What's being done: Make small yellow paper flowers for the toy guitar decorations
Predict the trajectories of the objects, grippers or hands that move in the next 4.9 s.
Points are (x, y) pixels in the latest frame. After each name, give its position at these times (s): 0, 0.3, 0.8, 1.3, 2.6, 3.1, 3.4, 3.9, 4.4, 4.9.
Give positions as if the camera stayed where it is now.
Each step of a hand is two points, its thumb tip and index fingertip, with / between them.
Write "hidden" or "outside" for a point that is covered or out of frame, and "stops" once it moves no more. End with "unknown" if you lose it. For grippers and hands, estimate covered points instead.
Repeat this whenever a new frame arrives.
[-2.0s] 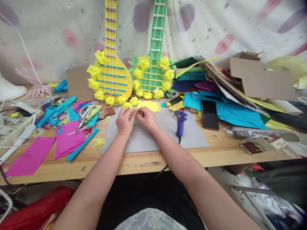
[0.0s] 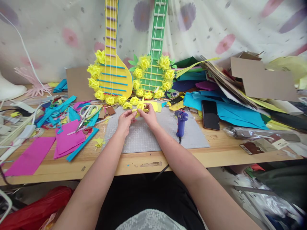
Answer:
yellow paper flower: (140, 107) (140, 108) (133, 106) (135, 105) (139, 108) (137, 106) (137, 106) stops
thin wooden stick: (143, 104) (140, 107) (135, 112) (131, 110) hidden (139, 113) (141, 111) (145, 104) stops
left hand: (138, 112)/(135, 111) (138, 112)/(137, 111) (132, 110)/(131, 110) (132, 114)/(131, 108) (133, 114)/(132, 113) (133, 113)/(130, 112) (133, 114)/(132, 112) (134, 111)/(134, 113) (133, 111)/(134, 111) (130, 107)/(129, 111)
right hand: (138, 109)/(143, 105) (139, 109)/(143, 105) (138, 111)/(135, 105) (136, 112)/(134, 112) unknown

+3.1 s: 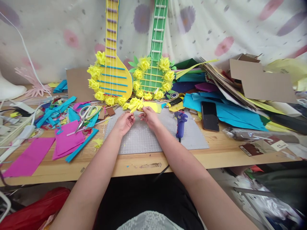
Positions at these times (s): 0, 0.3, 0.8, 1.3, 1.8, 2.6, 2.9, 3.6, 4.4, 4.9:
thin wooden stick: (139, 114) (141, 112) (145, 105) (144, 106) (144, 105) (141, 109) (140, 111) (138, 112) (136, 112) (135, 112)
left hand: (132, 114)/(130, 112) (133, 115)/(132, 112) (134, 112)/(134, 114) (132, 112)/(134, 112) (129, 108)/(128, 112) (133, 111)/(132, 109) (131, 110)/(131, 109) (131, 112)/(130, 111) (135, 114)/(137, 110) (134, 110)/(135, 114)
right hand: (142, 107)/(144, 109) (141, 106)/(144, 109) (144, 108)/(146, 109) (142, 107)/(145, 109) (142, 108)/(145, 109) (141, 110)/(144, 111) (140, 111)/(143, 111) (138, 111)/(142, 112) (138, 113)/(139, 112) (139, 112)/(138, 113)

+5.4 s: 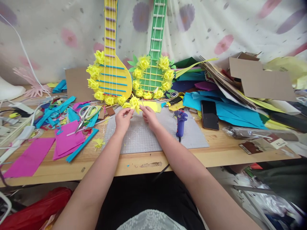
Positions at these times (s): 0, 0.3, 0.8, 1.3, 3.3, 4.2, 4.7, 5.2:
thin wooden stick: (141, 108) (145, 105) (142, 107) hidden hidden (132, 111) (136, 114) hidden
right hand: (139, 106)/(142, 111) (138, 109)/(143, 111) (137, 113)/(140, 113) (138, 116)/(140, 114) unknown

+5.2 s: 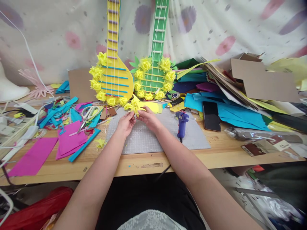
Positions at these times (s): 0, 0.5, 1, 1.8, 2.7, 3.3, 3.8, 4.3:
left hand: (134, 112)/(133, 112) (135, 112)/(133, 113) (135, 110)/(132, 112) (135, 111)/(137, 111) (137, 111)/(136, 112) (127, 108)/(127, 111) (127, 109)/(130, 109) (130, 112)/(129, 110)
right hand: (139, 111)/(141, 109) (141, 112)/(143, 106) (138, 115)/(141, 107) (141, 114)/(141, 107) (141, 115)/(143, 110) (133, 116)/(135, 119) (134, 116)/(135, 118) (136, 115)/(136, 117)

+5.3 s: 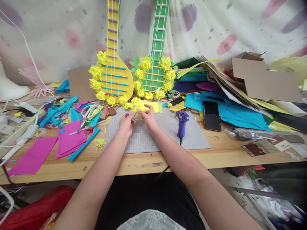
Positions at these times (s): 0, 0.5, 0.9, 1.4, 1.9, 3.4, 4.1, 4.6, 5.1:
yellow paper flower: (138, 106) (136, 106) (136, 105) (130, 107) stops
left hand: (136, 112)/(129, 114) (136, 112)/(128, 115) (135, 110)/(125, 115) (131, 108)/(125, 114) (132, 110)/(122, 114) stops
right hand: (138, 110)/(144, 106) (136, 110)/(142, 105) (135, 112)/(141, 106) (135, 114)/(136, 116) (133, 116)/(135, 118) (135, 117)/(137, 114) (135, 117)/(137, 113) (134, 118)/(136, 114) (133, 119)/(136, 116)

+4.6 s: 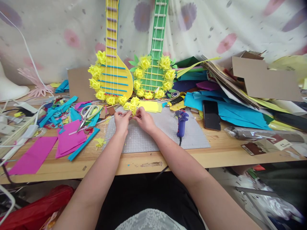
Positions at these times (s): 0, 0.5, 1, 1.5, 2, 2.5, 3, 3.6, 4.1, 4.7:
yellow paper flower: (131, 107) (130, 108) (131, 107) (131, 107) (131, 107) (130, 107) (131, 107) (130, 107) (141, 107) (140, 108)
left hand: (131, 111)/(121, 112) (131, 111)/(119, 113) (131, 111)/(120, 112) (130, 111)/(120, 112) (131, 111)/(120, 112) (131, 110)/(120, 112) (131, 110)/(121, 112) (128, 110)/(124, 110) (136, 111)/(131, 112) (134, 110)/(132, 112)
right hand: (134, 118)/(135, 114) (132, 119)/(135, 115) (133, 119)/(135, 119) (133, 118)/(135, 118) (134, 118)/(135, 118) (134, 118)/(135, 119) (134, 118)/(136, 118) (144, 112)/(141, 110) (142, 110)/(145, 111) (142, 110)/(145, 110)

